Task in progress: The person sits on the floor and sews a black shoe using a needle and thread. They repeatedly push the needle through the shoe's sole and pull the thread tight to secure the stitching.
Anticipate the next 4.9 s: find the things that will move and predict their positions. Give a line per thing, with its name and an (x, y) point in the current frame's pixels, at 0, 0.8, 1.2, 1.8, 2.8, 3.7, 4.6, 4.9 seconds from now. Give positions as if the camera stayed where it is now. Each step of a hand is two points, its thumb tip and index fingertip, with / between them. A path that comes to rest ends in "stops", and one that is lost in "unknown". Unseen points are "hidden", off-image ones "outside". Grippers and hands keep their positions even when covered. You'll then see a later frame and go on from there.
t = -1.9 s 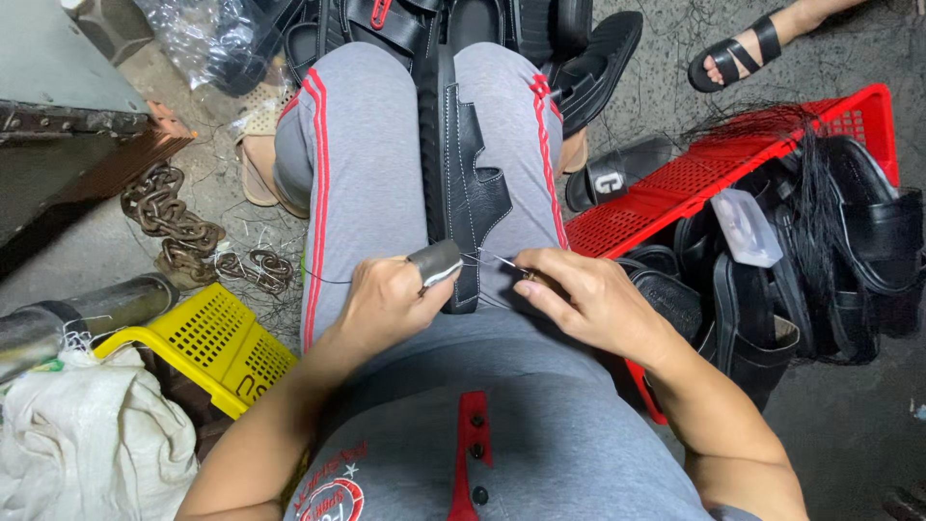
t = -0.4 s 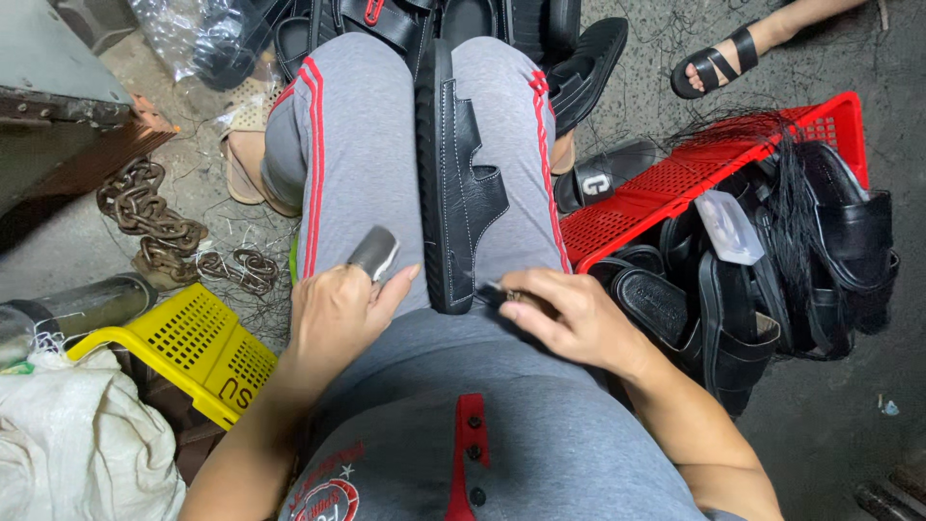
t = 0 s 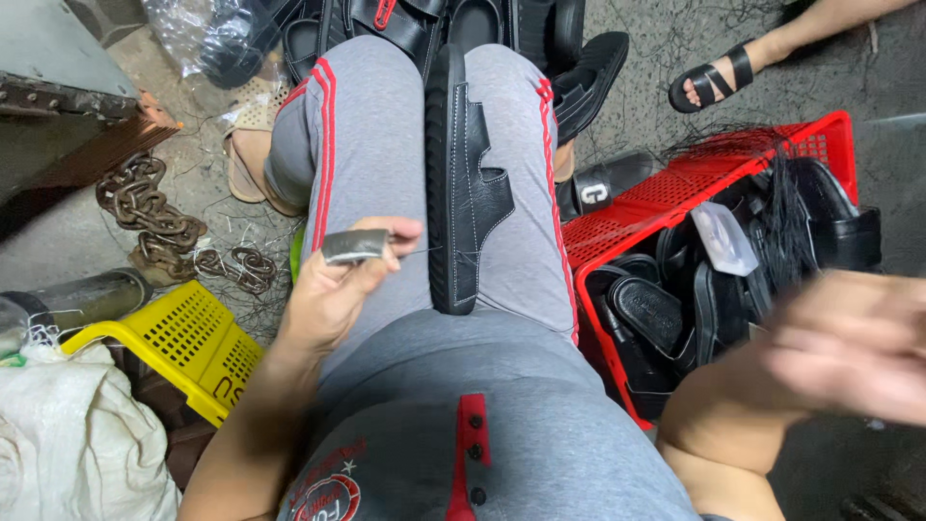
black sandal with white stitching: (462, 179) (464, 158) (465, 169) (466, 168) (454, 177) (467, 175) stops
wooden-handled sewing awl: (825, 330) (501, 236) (496, 252) hidden (483, 250) (546, 243) (519, 284) (822, 234)
thin sewing thread: (456, 250) (469, 234) (449, 228) (454, 232) (432, 252) (484, 243) (483, 269) (492, 239)
left hand: (387, 264)/(399, 265) outside (379, 113)/(352, 40) (454, 278)/(447, 153) (402, 273)/(406, 271) (431, 251)/(413, 256) (421, 250)/(375, 273) (415, 257)/(426, 241)
right hand: (825, 345)/(811, 282) (471, 252)/(478, 256) (503, 273)/(480, 232) (511, 267)/(476, 229) (483, 268)/(462, 245) (572, 271)/(528, 244) (533, 294)/(510, 277) (852, 215)/(834, 195)

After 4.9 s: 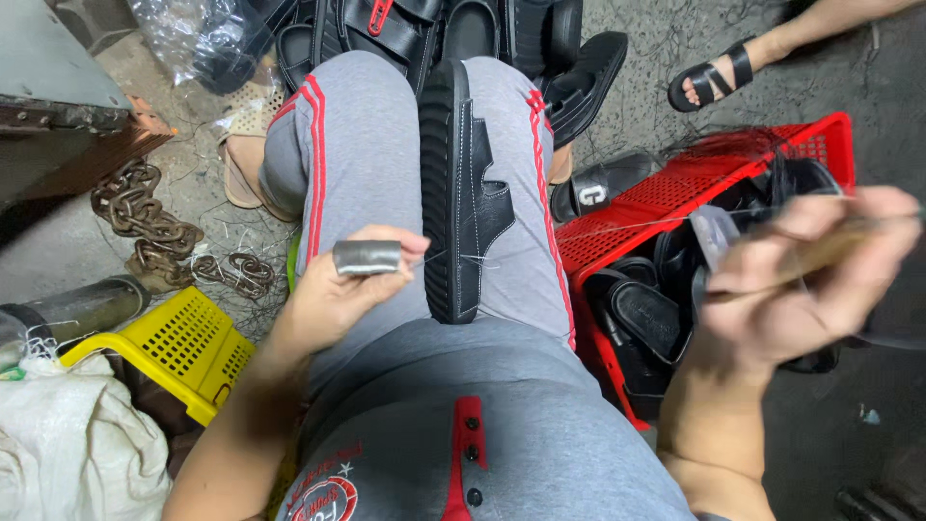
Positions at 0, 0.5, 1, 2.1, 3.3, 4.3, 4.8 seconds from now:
wooden-handled sewing awl: (810, 258) (502, 282) (524, 249) (515, 255) (490, 250) (512, 280) (504, 276)
thin sewing thread: (485, 259) (460, 255) (464, 244) (439, 242) (435, 243) (470, 256) (475, 262)
left hand: (408, 276)/(419, 259) (438, 130)/(448, 144) (377, 2)/(365, 6) (455, 297)/(441, 172) (420, 240)/(416, 254) (451, 256)/(418, 283) (444, 300)/(420, 311)
right hand: (840, 239)/(822, 220) (495, 294)/(487, 281) (501, 269)/(500, 266) (503, 286)/(472, 242) (489, 266)/(460, 251) (518, 295)/(498, 273) (507, 290)/(489, 266)

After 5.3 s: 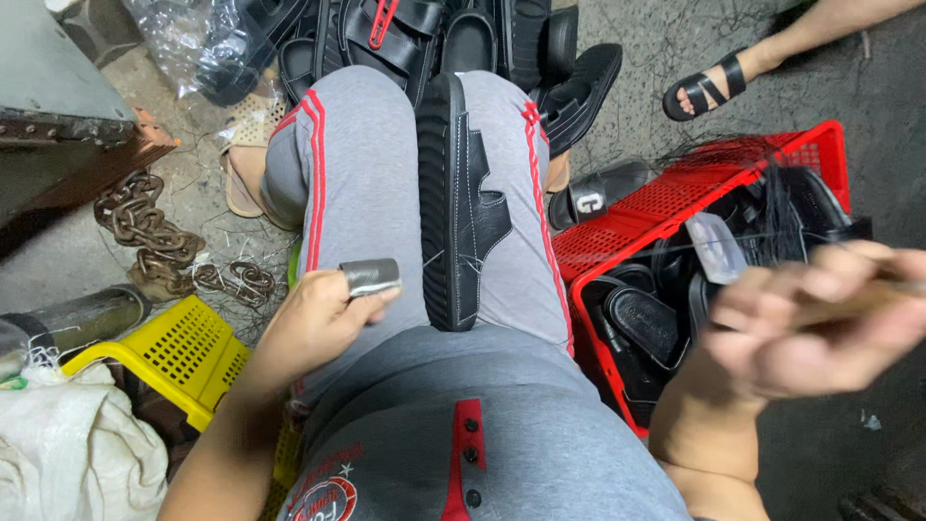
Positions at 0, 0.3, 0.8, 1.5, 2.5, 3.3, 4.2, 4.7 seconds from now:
wooden-handled sewing awl: (846, 304) (501, 279) (502, 241) (509, 252) (490, 247) (497, 246) (515, 277) (511, 279)
thin sewing thread: (477, 262) (475, 270) (470, 243) (444, 241) hidden (438, 242) (472, 251) (477, 253)
left hand: (395, 292)/(375, 303) (403, 228)/(417, 239) outside/(434, 1) (448, 292)/(439, 163) (426, 278)/(415, 211) (429, 249)/(417, 259) (401, 233)/(405, 232) (419, 242)/(399, 260)
right hand: (851, 299)/(787, 271) (498, 285)/(493, 263) (472, 257)/(479, 260) (503, 275)/(475, 240) (482, 265)/(458, 238) (491, 262)/(461, 244) (534, 294)/(502, 268) (513, 290)/(496, 271)

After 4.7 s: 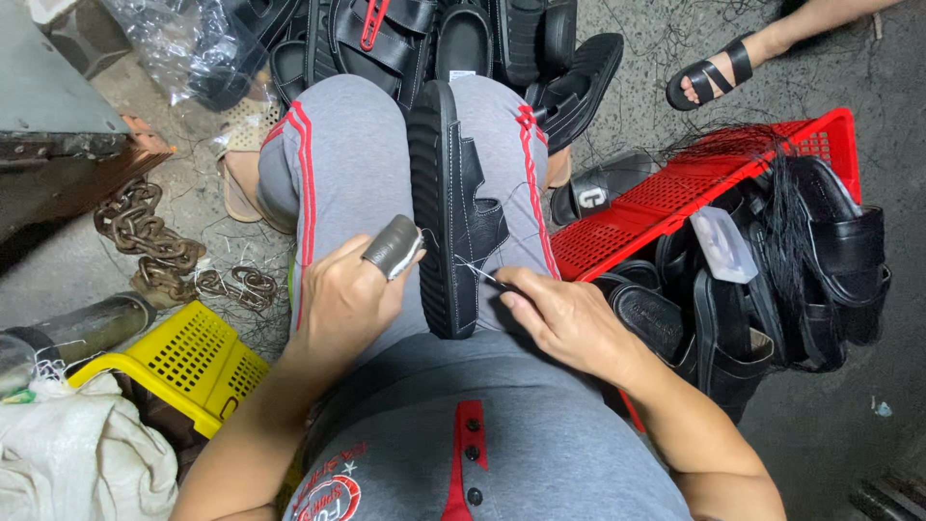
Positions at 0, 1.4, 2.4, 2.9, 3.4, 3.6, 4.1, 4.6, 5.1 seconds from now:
wooden-handled sewing awl: (506, 288) (497, 251) (503, 258) (488, 244) (487, 260) (488, 258) (507, 247) (514, 276) (521, 287)
thin sewing thread: (470, 263) (461, 246) (440, 246) (435, 247) (431, 248) (428, 248) (438, 251) (475, 255) (474, 256)
left hand: (411, 255)/(391, 274) outside/(456, 13) (448, 292)/(432, 165) (450, 284)/(429, 155) (417, 288)/(423, 285) (421, 264)/(428, 260) (423, 252)/(416, 252) (387, 241)/(376, 253) (392, 271)/(353, 293)
right hand: (508, 300)/(491, 280) (464, 272)/(471, 275) (501, 280)/(468, 242) (481, 266)/(457, 232) (487, 269)/(454, 257) (491, 263)/(456, 254) (517, 274)/(476, 250) (521, 295)/(498, 269) (519, 296)/(498, 276)

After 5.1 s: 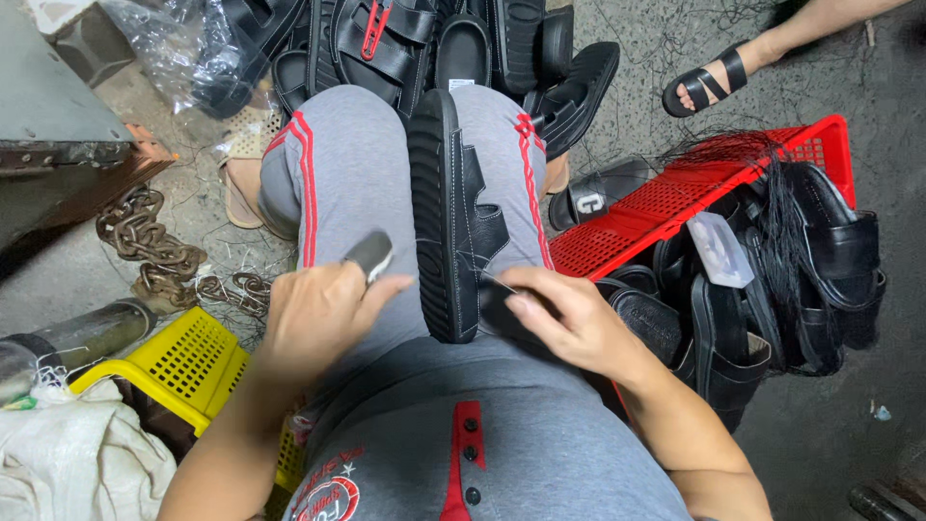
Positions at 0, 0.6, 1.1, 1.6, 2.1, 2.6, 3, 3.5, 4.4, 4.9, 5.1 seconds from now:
black sandal with white stitching: (450, 217) (447, 220) (449, 206) (449, 221) (450, 217) (447, 214) (443, 233) (459, 270) (451, 253) (459, 252) (458, 248)
wooden-handled sewing awl: (518, 292) (496, 288) (510, 235) (507, 258) (506, 253) (499, 247) (489, 261) (495, 299) (490, 285) (525, 327) (513, 295)
thin sewing thread: (472, 262) (460, 267) (463, 241) (447, 244) (447, 244) (447, 244) hidden hidden (433, 274) (470, 287) (468, 274)
left hand: (391, 276)/(353, 298) (403, 197)/(419, 214) outside (431, 260)/(410, 152) (451, 285)/(431, 164) (453, 282)/(427, 157) (451, 294)/(439, 172) (455, 318)/(428, 282) (422, 276)/(417, 280) (406, 271)/(390, 274) (383, 255)/(361, 274)
right hand: (516, 301)/(496, 281) (497, 289)/(487, 266) (483, 246)/(483, 243) (500, 278)/(473, 241) (499, 271)/(471, 240) (487, 269)/(459, 235) (473, 279)/(456, 261) (480, 315)/(465, 288) (484, 296)/(457, 282) (531, 334)/(494, 301) (505, 301)/(479, 257)

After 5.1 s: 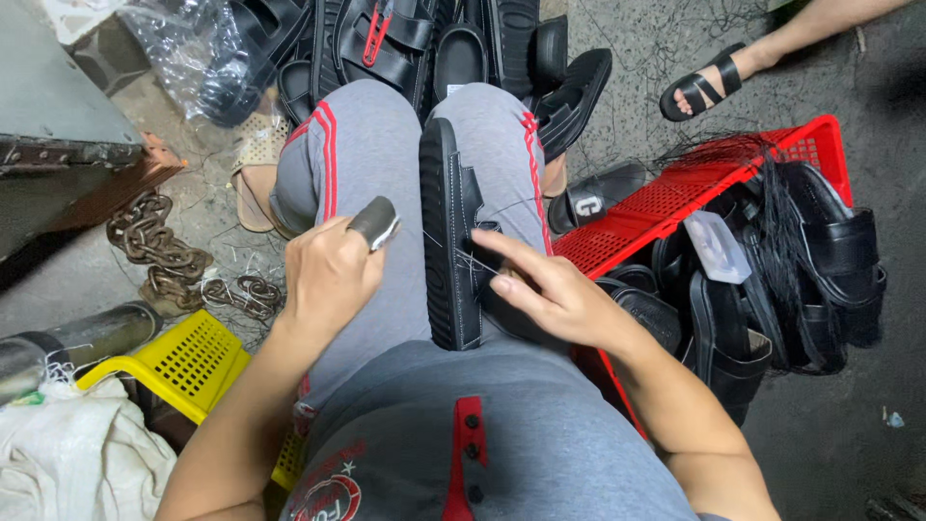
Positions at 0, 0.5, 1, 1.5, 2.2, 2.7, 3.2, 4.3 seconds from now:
wooden-handled sewing awl: (509, 278) (522, 290) (514, 300) (509, 296) (525, 275) (501, 245) (666, 168) (511, 250)
thin sewing thread: (466, 258) (474, 260) (472, 263) (469, 264) (464, 264) (461, 221) (477, 236) hidden
left hand: (383, 242)/(362, 261) (443, 253)/(402, 282) (415, 259)/(370, 287) (404, 266)/(363, 292) (380, 230)/(400, 235) (444, 39)/(456, 74) (355, 84)/(329, 101) (457, 284)/(436, 158)
right hand: (502, 283)/(476, 241) (517, 301)/(508, 290) (506, 306)/(500, 299) (501, 301)/(496, 295) (514, 289)/(520, 250) (474, 268)/(479, 268) (627, 185)/(624, 160) (501, 272)/(468, 235)

